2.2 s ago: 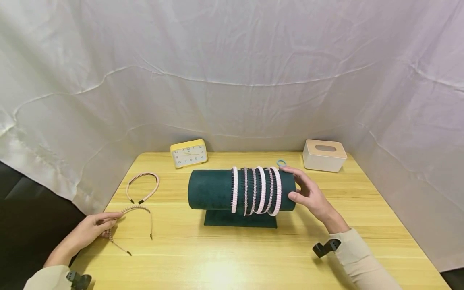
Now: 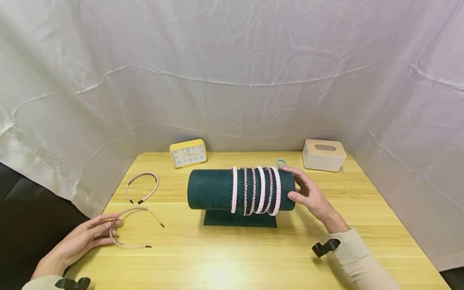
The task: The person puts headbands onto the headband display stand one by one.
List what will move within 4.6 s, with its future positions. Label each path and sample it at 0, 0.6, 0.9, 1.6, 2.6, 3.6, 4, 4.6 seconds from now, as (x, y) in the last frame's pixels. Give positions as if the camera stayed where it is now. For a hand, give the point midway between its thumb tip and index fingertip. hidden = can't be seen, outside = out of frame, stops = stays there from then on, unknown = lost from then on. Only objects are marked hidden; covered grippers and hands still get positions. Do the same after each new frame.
thin pink braided headband: (133, 225) (134, 221) (136, 219) (141, 208) (174, 189) (190, 188) stops
left hand: (115, 219) (116, 215) (119, 210) (133, 198) (175, 178) (196, 177) stops

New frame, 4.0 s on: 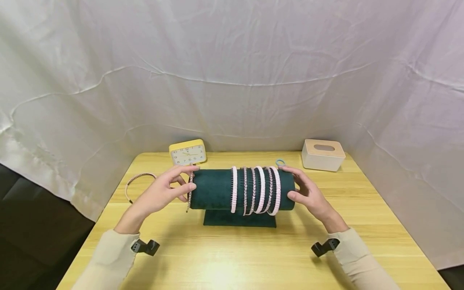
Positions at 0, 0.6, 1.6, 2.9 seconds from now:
thin pink braided headband: (191, 187) (192, 189) (204, 191) hidden

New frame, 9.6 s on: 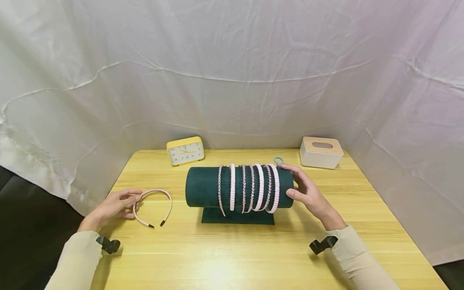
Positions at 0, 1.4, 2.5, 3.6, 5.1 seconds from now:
pale pink toothed headband with black tips: (153, 207) (148, 203) (149, 202) (149, 193) (177, 188)
left hand: (143, 195) (137, 196) (136, 194) (143, 182) (181, 177)

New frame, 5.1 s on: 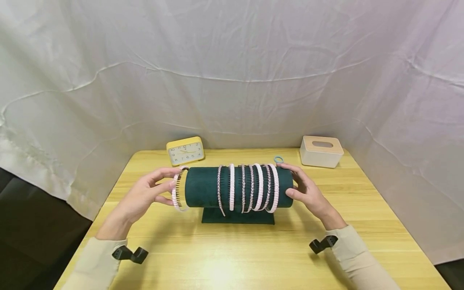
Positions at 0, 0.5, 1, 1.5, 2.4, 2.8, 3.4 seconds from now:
pale pink toothed headband with black tips: (177, 188) (183, 187) (186, 186) (189, 187) (188, 187) (197, 187) hidden
left hand: (181, 177) (187, 175) (190, 172) (194, 174) (192, 177) (201, 175) unknown

